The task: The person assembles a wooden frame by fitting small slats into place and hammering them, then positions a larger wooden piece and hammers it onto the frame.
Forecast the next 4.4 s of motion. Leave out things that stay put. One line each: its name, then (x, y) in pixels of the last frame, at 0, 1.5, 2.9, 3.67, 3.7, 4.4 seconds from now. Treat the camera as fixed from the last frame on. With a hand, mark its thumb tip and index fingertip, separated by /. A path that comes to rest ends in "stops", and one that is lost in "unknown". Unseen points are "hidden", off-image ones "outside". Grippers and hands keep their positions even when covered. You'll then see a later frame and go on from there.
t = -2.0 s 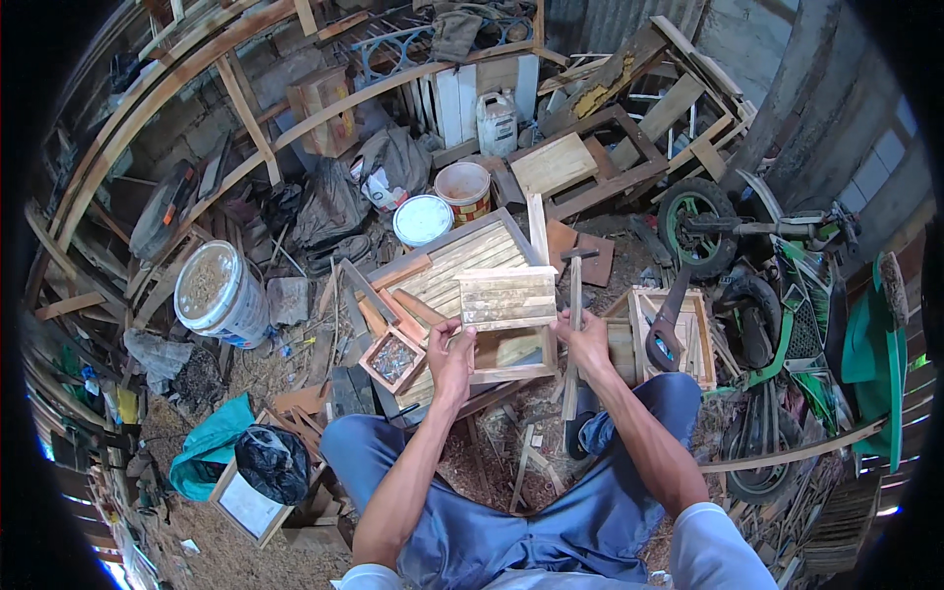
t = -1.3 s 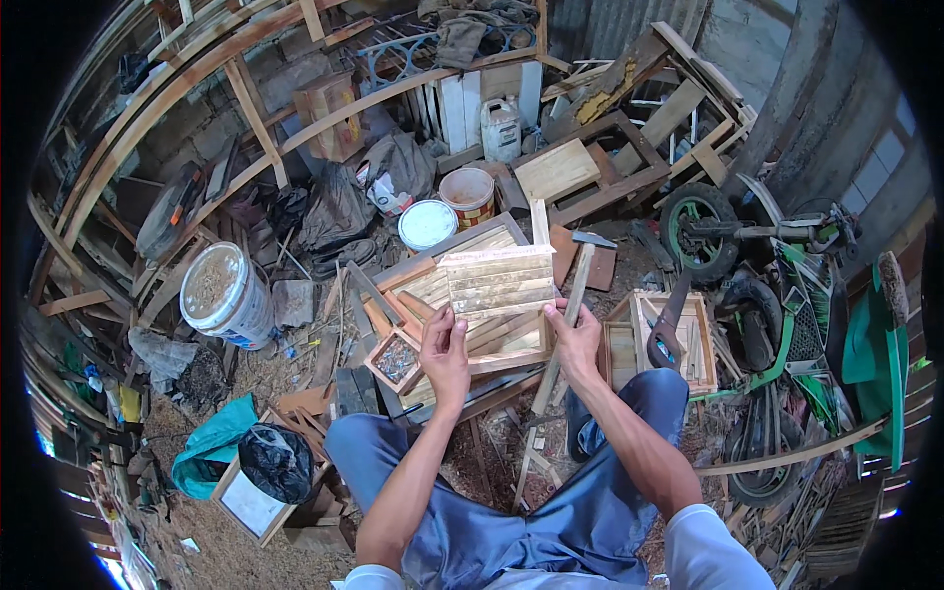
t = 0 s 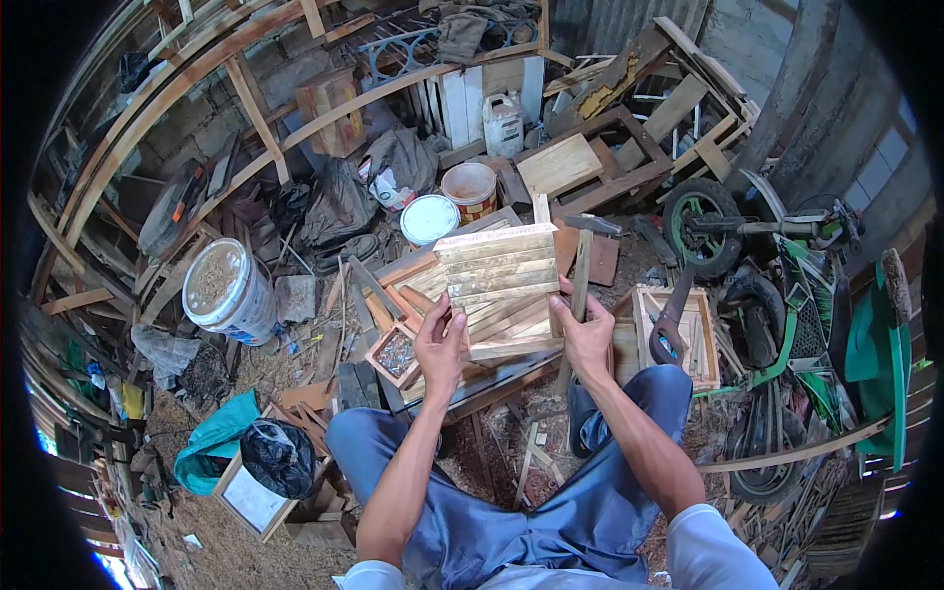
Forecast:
small slatted wooden frame: (503, 291) (498, 299) (520, 332) stops
hammer with wooden handle: (577, 298) (576, 299) (576, 329) stops
thin wooden slat: (506, 292) (501, 301) (522, 332) stops
left hand: (463, 313)/(448, 293) (451, 315)/(447, 307) (476, 343)/(475, 343) (482, 351)/(479, 345) stops
right hand: (554, 296)/(559, 280) (553, 294)/(555, 289) (558, 328)/(565, 320) (562, 332)/(566, 321) stops

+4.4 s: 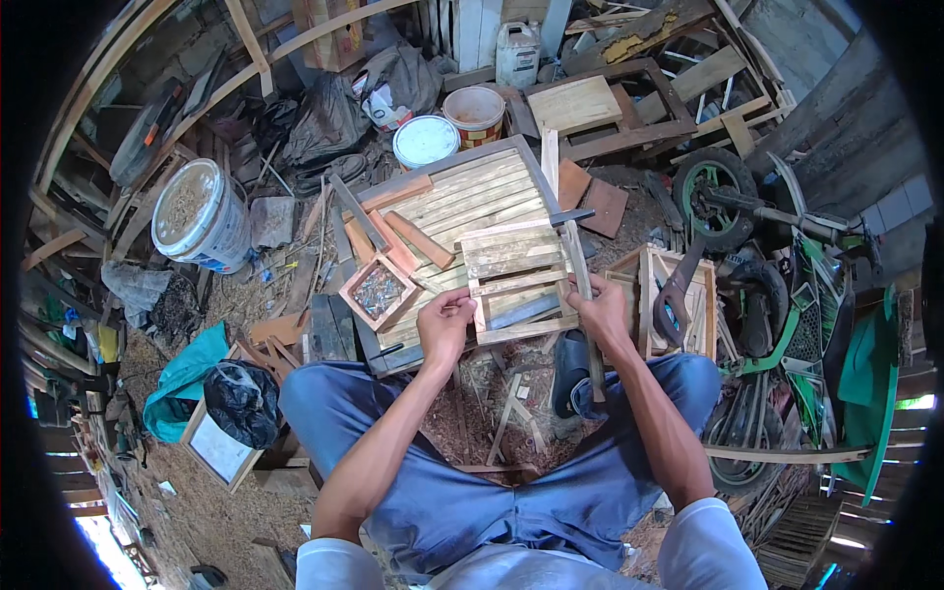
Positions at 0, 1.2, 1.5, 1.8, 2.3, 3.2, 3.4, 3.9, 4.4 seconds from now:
hammer with wooden handle: (584, 289) (583, 287) (581, 286) (584, 285) (517, 276) (486, 286) (488, 284) (496, 287) (465, 340)
left hand: (472, 298)/(469, 285) (477, 301)/(468, 281) (476, 300)/(467, 280) (481, 299)/(474, 280) (397, 269)/(394, 261) (383, 283)/(378, 279) (377, 277)/(378, 271) (390, 275)/(395, 264) (423, 342)/(426, 335)
right hand: (569, 290)/(571, 273) (570, 290)/(571, 261) (569, 291)/(569, 262) (568, 285)/(570, 262) (497, 266)/(504, 258) (469, 281)/(474, 267) (473, 280)/(479, 264) (480, 281)/(487, 267) (439, 345)/(448, 325)

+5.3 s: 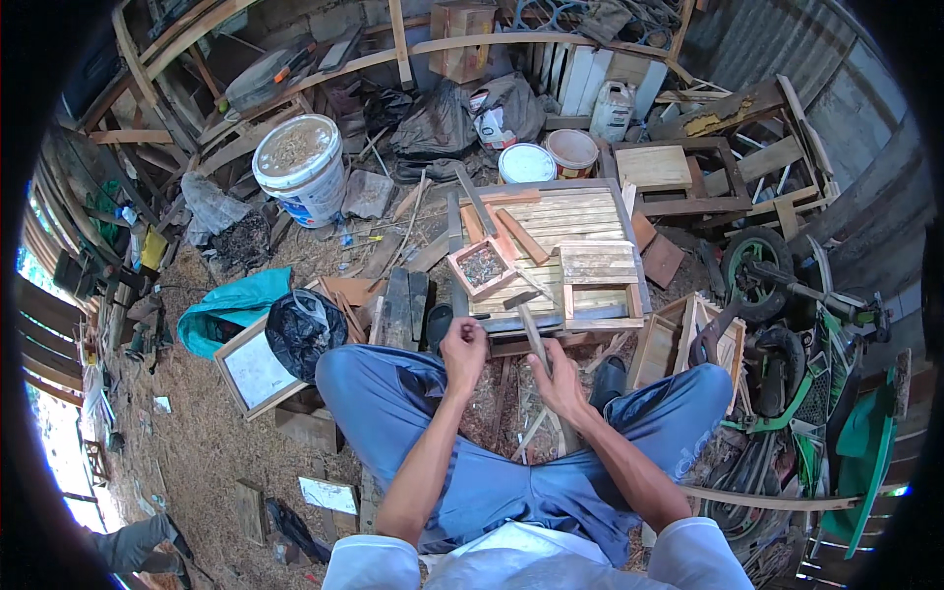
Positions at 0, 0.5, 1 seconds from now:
left hand: (478, 321)/(476, 321) (459, 319)/(459, 315) (485, 304)/(488, 300)

